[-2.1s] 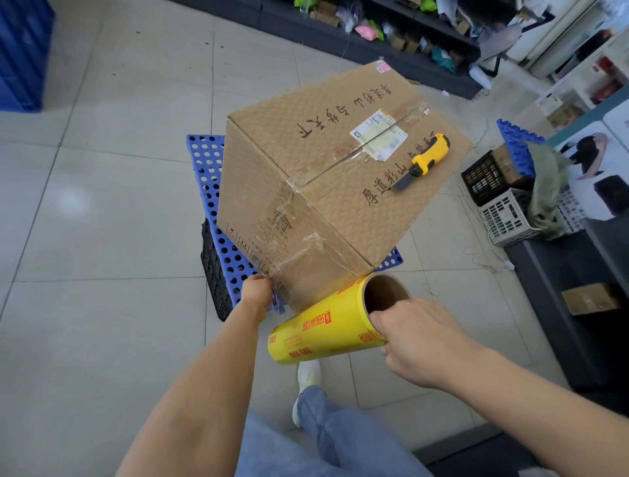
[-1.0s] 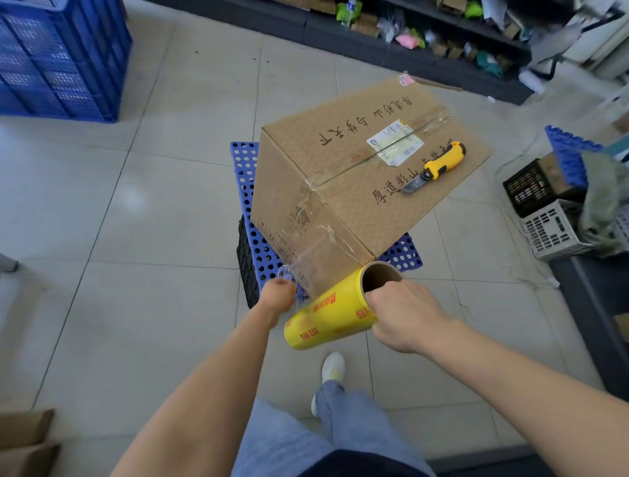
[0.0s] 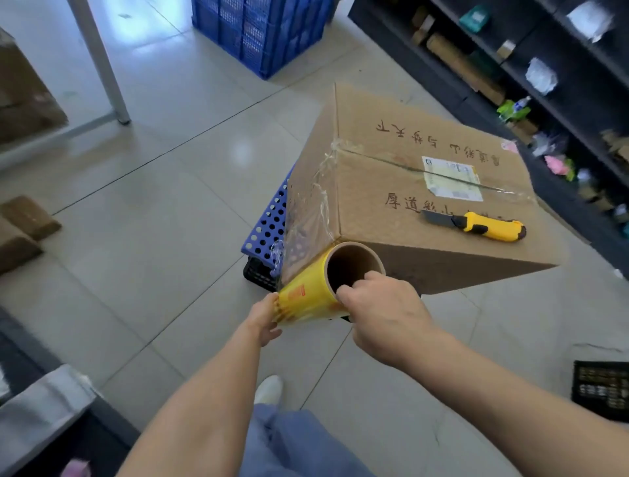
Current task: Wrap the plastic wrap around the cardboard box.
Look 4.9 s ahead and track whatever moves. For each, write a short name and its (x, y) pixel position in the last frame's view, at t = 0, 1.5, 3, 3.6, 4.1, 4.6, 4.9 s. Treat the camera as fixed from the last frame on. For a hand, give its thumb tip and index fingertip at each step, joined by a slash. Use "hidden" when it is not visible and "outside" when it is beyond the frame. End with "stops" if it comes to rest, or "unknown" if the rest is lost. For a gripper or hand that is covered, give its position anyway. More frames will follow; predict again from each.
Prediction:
yellow roll of plastic wrap: (324, 287) (340, 287) (369, 292) (391, 299) (417, 307) (432, 312) (445, 318)
left hand: (280, 293)/(284, 301) (284, 307)/(299, 313) (326, 334)/(325, 331) (345, 347)/(338, 340) (369, 351)/(362, 345) (381, 356)/(369, 355) (392, 361)/(379, 359)
right hand: (353, 300)/(341, 294) (365, 319)/(388, 317) (415, 318)/(425, 310) (455, 316)/(465, 312) (492, 318)/(502, 312) (507, 320)/(498, 303) (521, 328)/(524, 313)

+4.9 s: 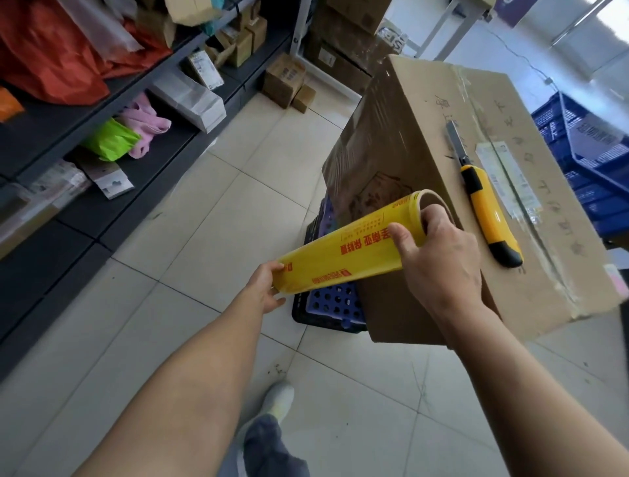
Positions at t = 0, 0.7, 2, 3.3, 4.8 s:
yellow roll of plastic wrap: (356, 247) (366, 275) (403, 336) (466, 388) (538, 408)
left hand: (284, 264)/(281, 269) (284, 300)/(283, 298) (314, 352)/(318, 349) (368, 384)/(362, 389) (445, 438)/(435, 426)
right hand: (390, 216)/(410, 225) (417, 272)/(433, 280) (458, 364)/(483, 376) (537, 453)/(562, 442) outside

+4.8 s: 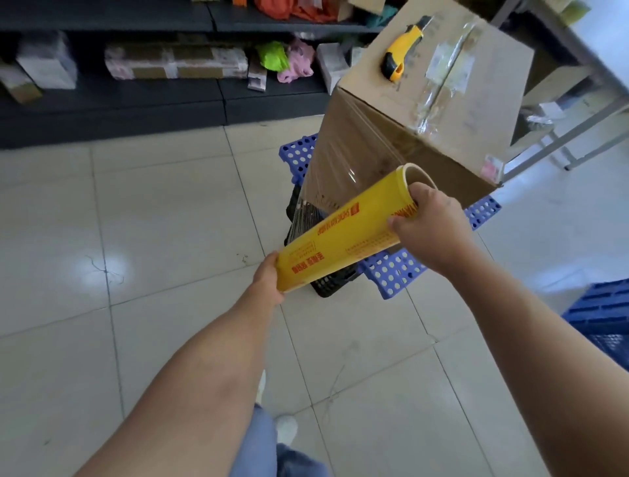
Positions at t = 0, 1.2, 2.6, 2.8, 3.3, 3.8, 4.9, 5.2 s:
yellow roll of plastic wrap: (351, 231) (431, 263) (481, 233) (485, 232) (498, 225) (504, 213) (539, 187) (533, 176)
left hand: (279, 247)/(284, 257) (341, 294)/(336, 309) (416, 286)/(412, 296) (431, 288)/(424, 292) (447, 287)/(437, 294) (468, 280)/(453, 280) (506, 252)/(490, 256) (514, 239)/(502, 240)
right hand: (388, 211)/(409, 216) (498, 234)/(537, 252) (545, 202)/(560, 197) (555, 207)/(549, 201) (570, 190)/(560, 176) (579, 179)/(562, 171) (610, 141)/(598, 129) (593, 122)/(562, 112)

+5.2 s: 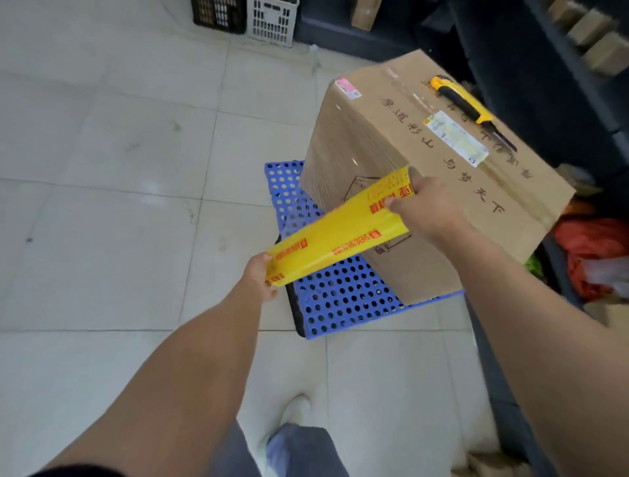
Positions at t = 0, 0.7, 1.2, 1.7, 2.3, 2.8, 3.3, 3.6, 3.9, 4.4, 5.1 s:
yellow roll of plastic wrap: (340, 231) (355, 254) (370, 277) (396, 294) (417, 324) (435, 354) (467, 358) (489, 343) (501, 337) (517, 328) (554, 324)
left hand: (273, 256)/(275, 261) (273, 268)/(274, 283) (294, 300)/(291, 301) (325, 325)/(321, 326) (335, 352)/(330, 360) (343, 384)/(344, 383) (379, 398)/(370, 396) (407, 385)/(397, 389) (432, 390)/(417, 387) (454, 379)/(439, 379) (513, 378)/(492, 370)
right hand: (388, 195)/(404, 178) (405, 213)/(419, 218) (426, 237)/(441, 242) (442, 259)/(481, 259) (477, 298)/(483, 299) (506, 326)/(503, 324) (541, 349)/(538, 340) (558, 324)/(554, 317) (569, 316)/(570, 305) (586, 304)/(586, 290) (593, 288)/(586, 275)

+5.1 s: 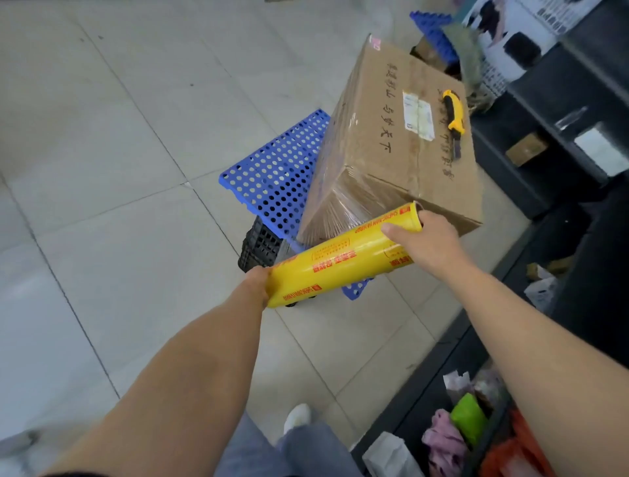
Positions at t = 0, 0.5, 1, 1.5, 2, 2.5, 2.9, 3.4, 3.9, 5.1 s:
yellow roll of plastic wrap: (344, 258) (364, 271) (371, 268) (392, 274) (390, 282) (417, 288) (427, 283) (443, 284) (451, 261) (463, 227)
left hand: (278, 270)/(277, 271) (291, 280)/(285, 298) (317, 294)/(305, 303) (339, 308)/(332, 318) (333, 325)/(321, 341) (365, 331)/(350, 342) (369, 333)/(361, 347) (383, 333)/(373, 339) (412, 317)/(396, 322) (440, 282)/(430, 293)
right hand: (385, 222)/(399, 230) (400, 237)/(417, 249) (397, 233)/(420, 232) (427, 258)/(436, 243) (432, 268)/(433, 257) (465, 286)/(476, 280) (483, 273)/(484, 271) (507, 278)/(494, 265) (519, 254)/(506, 247) (524, 208)/(510, 201)

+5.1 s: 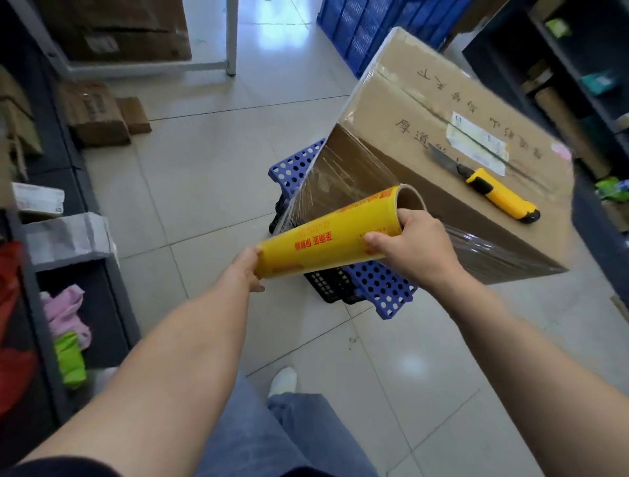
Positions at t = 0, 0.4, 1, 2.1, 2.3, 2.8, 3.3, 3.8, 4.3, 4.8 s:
yellow roll of plastic wrap: (337, 234) (348, 245) (373, 259) (422, 291) (429, 295) (465, 305) (488, 330) (509, 336) (531, 313) (547, 307)
left hand: (265, 249)/(253, 260) (274, 261)/(270, 272) (288, 271)/(280, 287) (332, 318)/(322, 328) (345, 327)/(334, 332) (386, 348)/(380, 345) (407, 374)/(392, 372) (435, 388)/(429, 384) (470, 365)/(455, 360) (492, 361)/(471, 360)
right hand: (363, 230)/(376, 233) (385, 228)/(394, 234) (429, 249)/(441, 259) (482, 286)/(492, 290) (497, 289)/(509, 289) (548, 318)/(534, 304) (576, 348)/(573, 334) (592, 344)/(575, 329) (607, 313)/(597, 303) (619, 300)/(613, 288)

